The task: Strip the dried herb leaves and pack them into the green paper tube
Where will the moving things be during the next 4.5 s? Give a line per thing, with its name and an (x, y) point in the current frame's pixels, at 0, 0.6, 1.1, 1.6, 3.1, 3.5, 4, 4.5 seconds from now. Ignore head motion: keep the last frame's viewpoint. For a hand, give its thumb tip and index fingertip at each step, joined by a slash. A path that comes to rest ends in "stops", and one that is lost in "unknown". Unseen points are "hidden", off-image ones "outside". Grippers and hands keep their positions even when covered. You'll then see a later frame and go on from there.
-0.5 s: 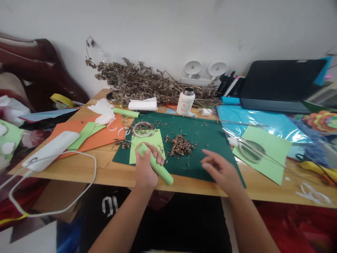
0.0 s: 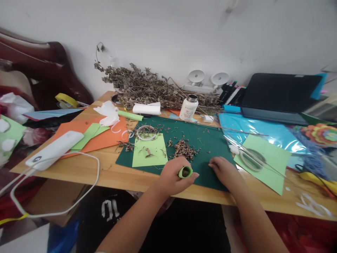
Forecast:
green paper tube: (184, 172) (186, 182) (182, 188) (177, 181) (181, 173) (179, 173) (180, 170) (180, 169)
left hand: (196, 176)/(189, 177) (196, 186)/(190, 183) (192, 190)/(188, 184) (188, 183)/(186, 178) (189, 175)/(186, 174) (188, 173)/(185, 173) (187, 171)/(185, 172) (187, 170)/(184, 171)
right hand: (211, 164)/(210, 166) (212, 171)/(213, 173) (216, 176)/(213, 180) (217, 175)/(214, 174) (202, 148)/(197, 150) (185, 153)/(184, 153) (195, 146)/(194, 144) (198, 145)/(197, 143)

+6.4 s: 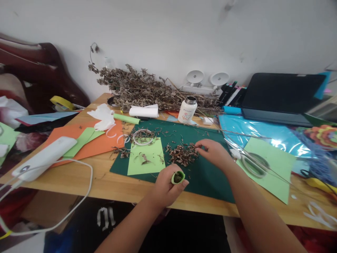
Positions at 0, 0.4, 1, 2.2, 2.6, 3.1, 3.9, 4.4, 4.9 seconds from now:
green paper tube: (177, 179) (177, 178) (178, 179) (180, 157) (181, 149) stops
dried herb sprig: (192, 148) (194, 149) (201, 160) (183, 145) (185, 138) (184, 138) (186, 142) (187, 143) hidden
left hand: (186, 180)/(182, 181) (185, 180)/(182, 180) (185, 180)/(182, 180) (190, 157)/(191, 149) (190, 149)/(192, 143) (189, 150)/(191, 143) (190, 150)/(189, 150) stops
right hand: (198, 149)/(194, 149) (199, 150)/(199, 150) (210, 161)/(209, 161) (193, 154)/(184, 156) (190, 144)/(187, 146) (188, 144)/(188, 141) (192, 147)/(187, 139) (195, 149)/(190, 145) (198, 150)/(190, 147)

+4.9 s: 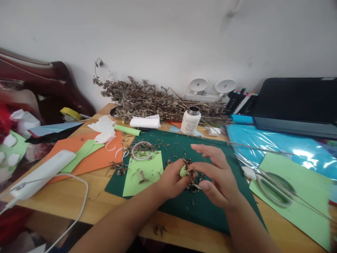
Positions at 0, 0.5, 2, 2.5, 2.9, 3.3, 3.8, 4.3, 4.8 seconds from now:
green paper tube: (183, 172) (185, 170) (181, 172) (182, 168) (183, 169) (182, 172) (180, 168) (173, 175) (175, 181)
left hand: (193, 175)/(190, 173) (194, 173)/(189, 171) (191, 179)/(187, 177) (188, 175)/(186, 171) (186, 174)/(186, 173) (188, 177)/(186, 172) (186, 175)/(183, 172) (187, 172)/(181, 168) (179, 166)/(183, 170)
right hand: (200, 180)/(191, 172) (194, 169)/(189, 168) (192, 188)/(197, 179) (187, 173)/(188, 171) (193, 172)/(189, 171) (187, 176)/(184, 176) (202, 175)/(194, 167) (190, 174)/(185, 175) (183, 149)/(180, 150)

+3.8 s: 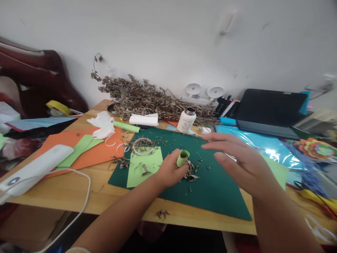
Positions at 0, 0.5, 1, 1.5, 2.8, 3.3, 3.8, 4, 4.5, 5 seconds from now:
green paper tube: (182, 159) (178, 163) (180, 168) (180, 166) (189, 173) (188, 176) (187, 176) (187, 176) (179, 156) (179, 156)
small dried leaf scraps: (162, 214) (162, 214) (162, 214) (162, 214) (162, 214) (162, 214) (162, 214) (162, 214) (163, 214) (164, 207)
left hand: (187, 164)/(185, 162) (191, 160)/(184, 158) (184, 155)/(187, 159) (189, 162)/(185, 163) (195, 179)/(192, 178) (195, 182)/(191, 182) (194, 182)/(192, 182) (194, 181)/(191, 181) (185, 160)/(180, 163) (185, 161)/(181, 163)
right hand: (207, 158)/(199, 153) (193, 161)/(189, 162) (188, 141)/(185, 142) (190, 145)/(187, 147) (207, 194)/(199, 178) (206, 187)/(197, 179) (201, 194)/(193, 182) (200, 191)/(194, 183) (163, 225)/(161, 215) (169, 212)/(166, 214)

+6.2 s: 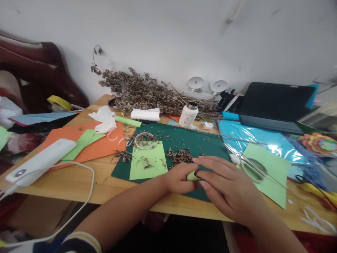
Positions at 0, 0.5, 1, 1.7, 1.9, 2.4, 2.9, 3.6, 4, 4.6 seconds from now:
green paper tube: (192, 176) (192, 175) (192, 176) (193, 176) (194, 174) (170, 151) (181, 163) (191, 167) (195, 174) (194, 178)
pinch of dried herb leaves: hidden hidden hidden hidden hidden (194, 171) (194, 171) (203, 167) (209, 165) (200, 174)
left hand: (201, 185)/(197, 182) (201, 185)/(205, 179) (200, 185)/(195, 181) (200, 185)/(193, 182) (200, 181)/(195, 179) (175, 146)/(174, 147) (190, 164)/(187, 164) (199, 177)/(194, 177) (203, 181)/(197, 181) (202, 183)/(196, 181)
right hand: (207, 181)/(196, 177) (204, 177)/(197, 174) (199, 186)/(196, 181) (200, 183)/(198, 182) (222, 173)/(210, 172) (206, 156)/(202, 156) (206, 159)/(203, 164) (200, 172)/(198, 174) (213, 168)/(213, 167) (206, 178)/(200, 181)

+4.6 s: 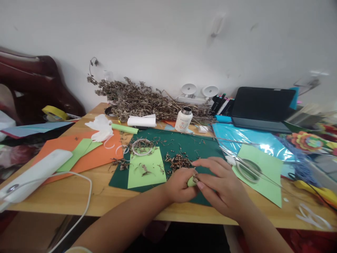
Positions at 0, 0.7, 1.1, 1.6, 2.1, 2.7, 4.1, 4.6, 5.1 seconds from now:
left hand: (199, 187)/(193, 186) (199, 186)/(202, 183) (199, 188)/(198, 185) (201, 187)/(196, 186) (201, 187)/(195, 186) (202, 191)/(198, 188) (200, 184)/(195, 183) (200, 188)/(199, 184) (199, 184)/(198, 181)
right hand: (202, 182)/(197, 185) (201, 177)/(194, 178) (204, 187)/(197, 184) (208, 190)/(198, 183) (200, 192)/(198, 190) (208, 204)/(198, 193) (203, 194)/(195, 177) (208, 176)/(202, 173) (205, 174)/(204, 178)

